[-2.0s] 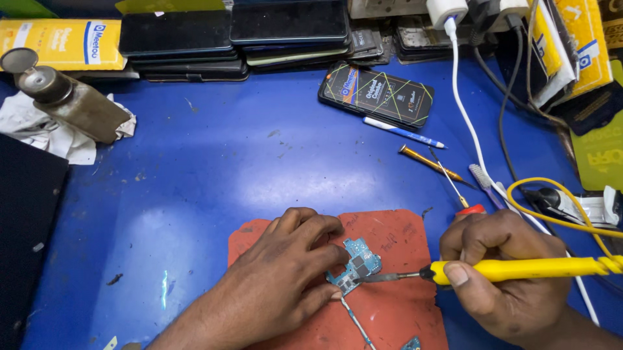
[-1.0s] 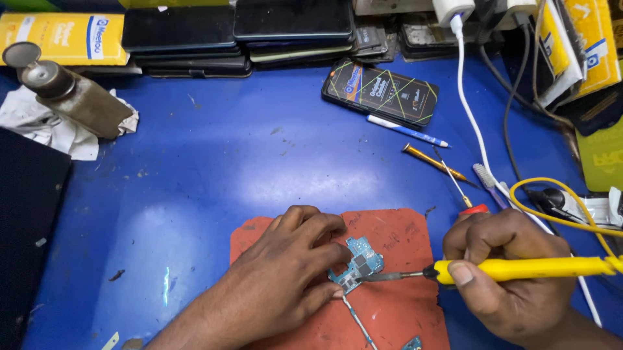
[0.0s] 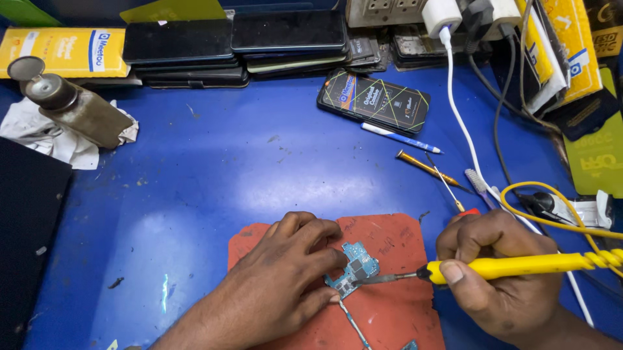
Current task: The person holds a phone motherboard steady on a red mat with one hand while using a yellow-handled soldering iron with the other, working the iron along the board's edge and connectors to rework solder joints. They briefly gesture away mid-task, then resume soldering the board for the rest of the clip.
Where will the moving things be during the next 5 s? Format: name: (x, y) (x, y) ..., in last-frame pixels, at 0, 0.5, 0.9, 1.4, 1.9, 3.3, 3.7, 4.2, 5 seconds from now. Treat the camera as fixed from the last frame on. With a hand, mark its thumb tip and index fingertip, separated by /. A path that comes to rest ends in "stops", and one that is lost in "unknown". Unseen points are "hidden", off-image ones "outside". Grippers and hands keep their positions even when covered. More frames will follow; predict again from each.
yellow-handled soldering iron: (489, 267) (482, 251) (474, 241) (481, 269) (489, 318) outside stops
left hand: (338, 298)/(342, 270) (334, 293)/(341, 263) (335, 281)/(345, 256) (329, 281)/(352, 261) (330, 288)/(348, 263) (326, 292)/(346, 267) stops
right hand: (446, 258)/(465, 256) (433, 251)/(451, 249) (427, 242)/(439, 238) (438, 268)/(444, 262) (449, 299)/(451, 298) outside outside stops

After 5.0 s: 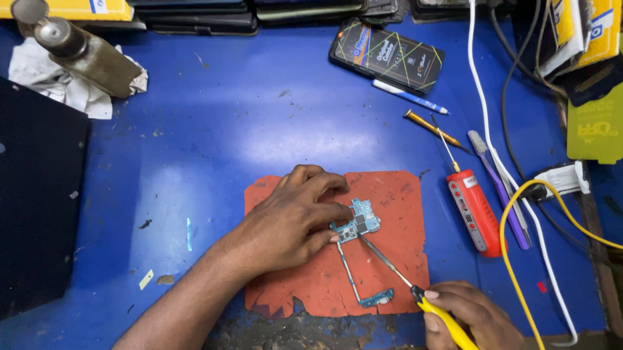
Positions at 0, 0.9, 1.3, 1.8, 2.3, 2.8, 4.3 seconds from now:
yellow-handled soldering iron: (443, 315) (438, 315) (454, 299) (493, 289) (473, 291) (472, 287) (469, 280)
left hand: (327, 237)/(348, 219) (328, 237)/(346, 218) (328, 236)/(348, 220) (331, 245)/(343, 223) (345, 259)/(343, 218) stops
right hand: (427, 306)/(437, 289) (421, 306)/(433, 291) (449, 295)/(452, 272) (464, 268)/(465, 257) (441, 270)/(456, 265) (440, 268)/(454, 260) (437, 264)/(446, 256)

